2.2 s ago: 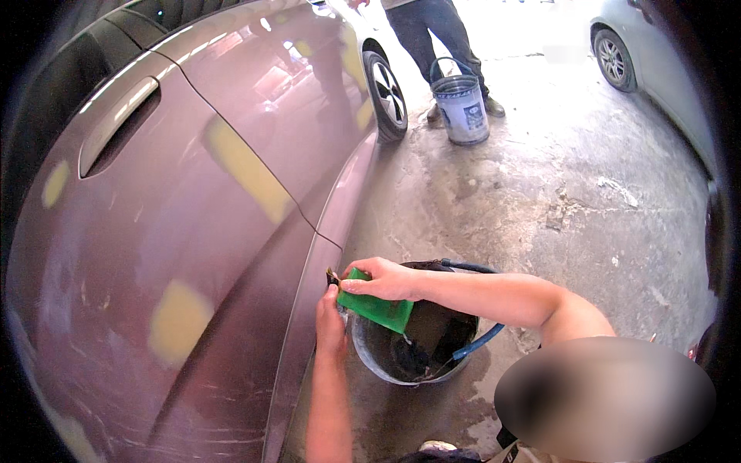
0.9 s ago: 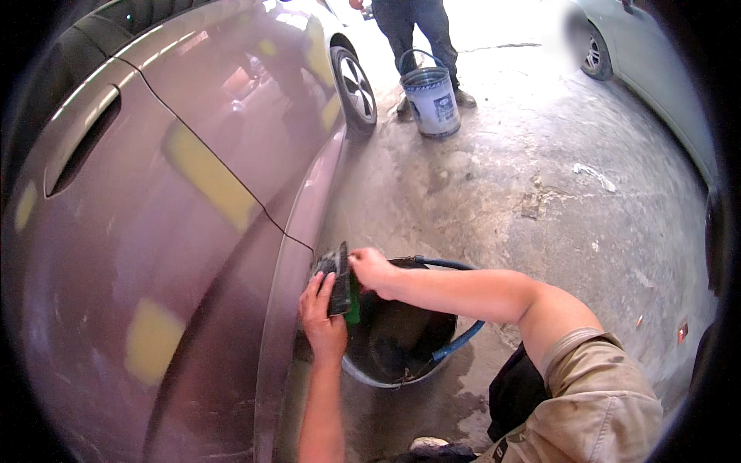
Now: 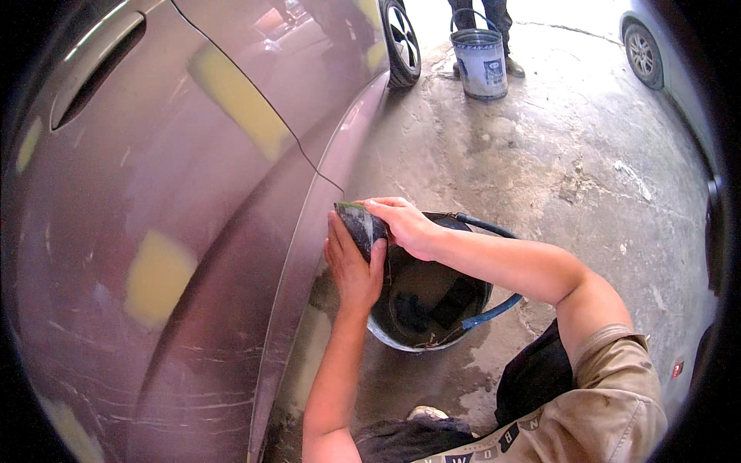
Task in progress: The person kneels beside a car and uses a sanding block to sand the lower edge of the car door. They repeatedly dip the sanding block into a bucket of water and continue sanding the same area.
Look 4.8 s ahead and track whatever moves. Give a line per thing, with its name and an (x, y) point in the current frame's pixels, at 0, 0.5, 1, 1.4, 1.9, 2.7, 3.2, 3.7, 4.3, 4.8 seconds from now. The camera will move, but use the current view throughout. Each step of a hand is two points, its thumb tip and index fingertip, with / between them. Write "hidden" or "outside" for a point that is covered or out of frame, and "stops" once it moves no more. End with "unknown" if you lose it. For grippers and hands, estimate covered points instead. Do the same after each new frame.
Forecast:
green sanding block: (360, 226) (364, 227) (335, 235) (329, 231) (345, 219) (334, 217) (340, 226) (346, 235) (337, 213) (345, 205)
black sandpaper sheet with yellow backing: (362, 233) (362, 237) (330, 229) (326, 225) (345, 219) (345, 226) (350, 236) (359, 247) (342, 218) (353, 213)
left hand: (378, 240)/(332, 215) (378, 250)/(338, 210) (288, 234)/(328, 212) (295, 236)/(326, 207) (327, 227)/(325, 197) (344, 219)/(315, 210) (349, 220)/(324, 214) (356, 225)/(329, 219) (351, 212)/(326, 209) (358, 207)/(334, 202)
right hand: (365, 204)/(348, 210) (361, 227)/(356, 220) (372, 247)/(343, 235) (353, 262)/(342, 235) (363, 238)/(349, 206) (357, 230)/(326, 192) unknown

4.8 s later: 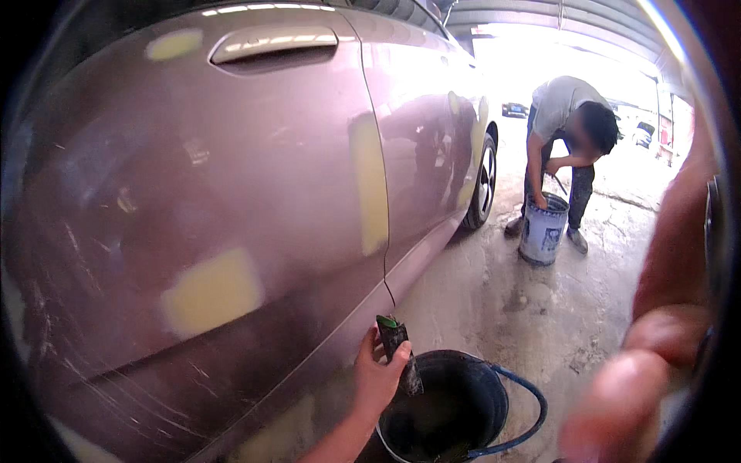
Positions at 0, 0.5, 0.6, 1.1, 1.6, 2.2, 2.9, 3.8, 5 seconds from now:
green sanding block: (393, 337) (393, 355) (392, 355) (439, 333) (422, 343) (426, 345) (518, 364) (281, 449) (193, 359)
black sandpaper sheet with yellow backing: (397, 347) (393, 356) (393, 356) (439, 335) (422, 345) (426, 347) (517, 368) (280, 450) (192, 360)
blue-grey cloth: hidden hidden hidden hidden hidden hidden (423, 424) (63, 87) hidden
left hand: (408, 344)/(380, 328) (387, 360)/(385, 339) (385, 357)/(383, 339) (410, 404)/(411, 406) (389, 411)/(386, 414) (400, 421)/(395, 424) (423, 434)/(407, 423) (79, 48)/(88, 32) (54, 108)/(95, 36)

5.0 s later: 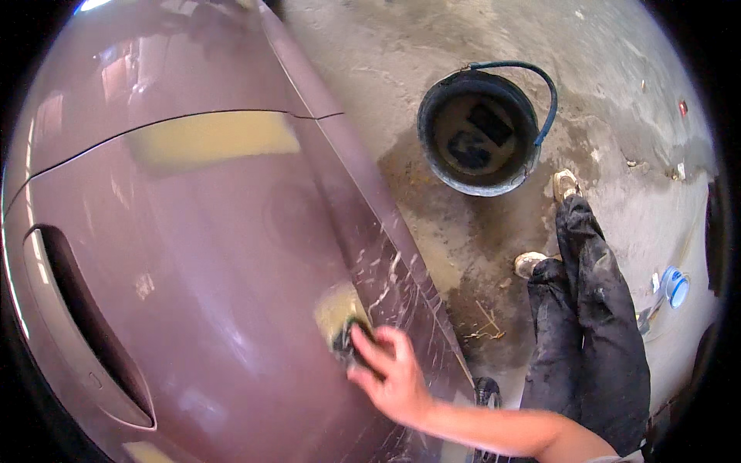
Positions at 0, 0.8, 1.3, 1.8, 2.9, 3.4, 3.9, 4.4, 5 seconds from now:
green sanding block: (353, 344) (351, 332) (371, 373) (356, 345) (359, 360) (364, 371) (351, 330) (342, 283) (363, 354)
black sandpaper sheet with yellow backing: (354, 345) (352, 333) (372, 374) (357, 346) (360, 361) (365, 372) (352, 331) (342, 284) (364, 355)
right hand: (352, 373)/(356, 332) (348, 364)/(352, 324) (358, 392)/(357, 355) (347, 369)/(349, 329) (351, 384)/(350, 347) (353, 390)/(352, 352) (344, 359)/(345, 317) (338, 325)/(341, 281) (355, 379)/(356, 340)

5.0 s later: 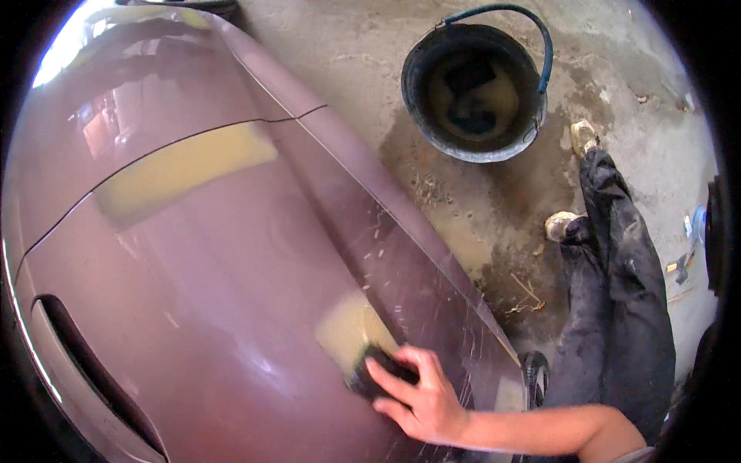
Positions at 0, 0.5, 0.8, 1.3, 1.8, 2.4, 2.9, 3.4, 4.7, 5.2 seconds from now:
green sanding block: (380, 374) (393, 389) (370, 323) (392, 370) (401, 390) (351, 299) (361, 312) (382, 349) (395, 361) (407, 380)
black sandpaper sheet with yellow backing: (381, 375) (395, 390) (371, 324) (393, 371) (402, 391) (352, 300) (363, 313) (383, 350) (396, 363) (408, 381)
right hand: (375, 400)/(368, 361) (386, 408)/(379, 372) (370, 362)/(366, 318) (386, 389)/(381, 348) (392, 408)/(387, 372) (357, 341)/(349, 296) (366, 357)/(357, 314) (384, 375)/(376, 337) (391, 383)/(386, 345) (397, 396)/(393, 360)

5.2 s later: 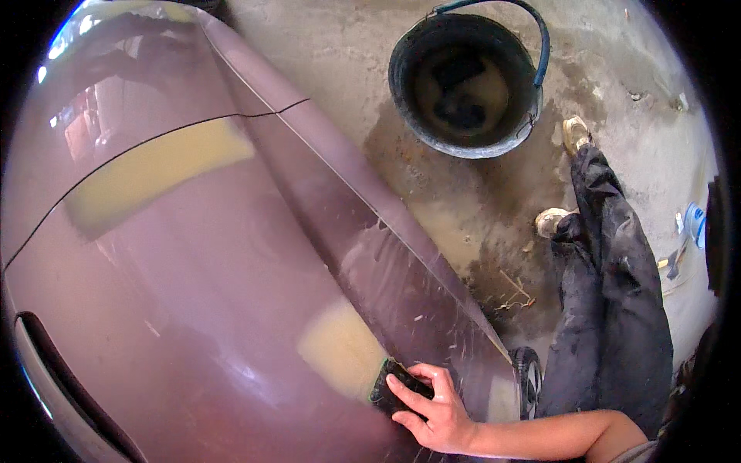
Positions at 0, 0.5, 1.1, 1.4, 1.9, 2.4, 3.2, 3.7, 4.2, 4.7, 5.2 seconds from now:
green sanding block: (399, 390) (377, 372) (334, 322) (334, 337) (322, 325) (342, 361) (331, 339) (369, 394) (379, 402) (359, 358) (343, 300)
black sandpaper sheet with yellow backing: (401, 391) (379, 373) (336, 324) (335, 338) (323, 326) (343, 362) (333, 340) (371, 395) (380, 403) (361, 359) (344, 301)
right hand: (390, 406)/(384, 370) (370, 394)/(362, 355) (340, 368)/(329, 322) (344, 375)/(330, 333) (329, 369)/(314, 323) (350, 399)/(333, 359) (337, 384)/(325, 339) (361, 418)/(349, 381) (372, 421)/(361, 386) (354, 384)/(343, 341) (346, 347)/(340, 298)

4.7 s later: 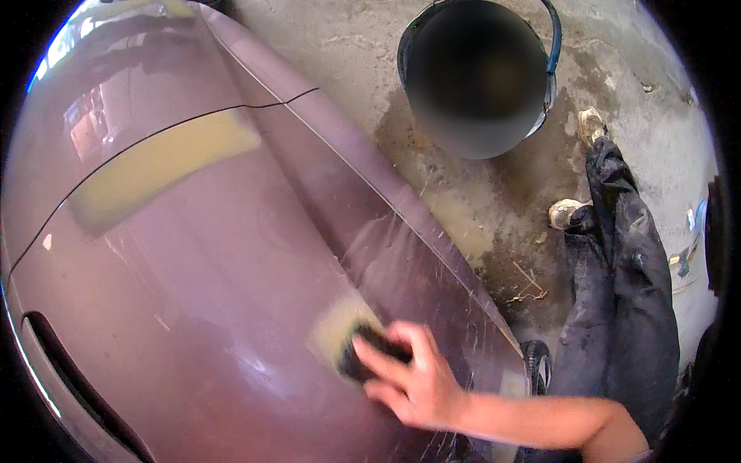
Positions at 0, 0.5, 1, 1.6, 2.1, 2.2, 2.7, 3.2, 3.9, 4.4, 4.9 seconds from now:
green sanding block: (370, 354) (354, 295) (354, 301) (397, 380) (383, 342) (368, 304) (368, 302) (379, 354) (336, 316) (367, 381) (366, 375)
black sandpaper sheet with yellow backing: (372, 355) (355, 296) (356, 302) (399, 382) (384, 343) (369, 306) (370, 304) (380, 355) (337, 318) (368, 382) (367, 376)
right hand: (365, 380)/(354, 337) (357, 343)/(351, 294) (361, 350)/(354, 303) (390, 399)/(382, 362) (378, 369)/(371, 326) (367, 346)/(362, 299) (369, 342)/(364, 296) (376, 378)/(365, 336) (342, 359)/(325, 314) (361, 403)/(343, 370) (360, 404)/(340, 369)

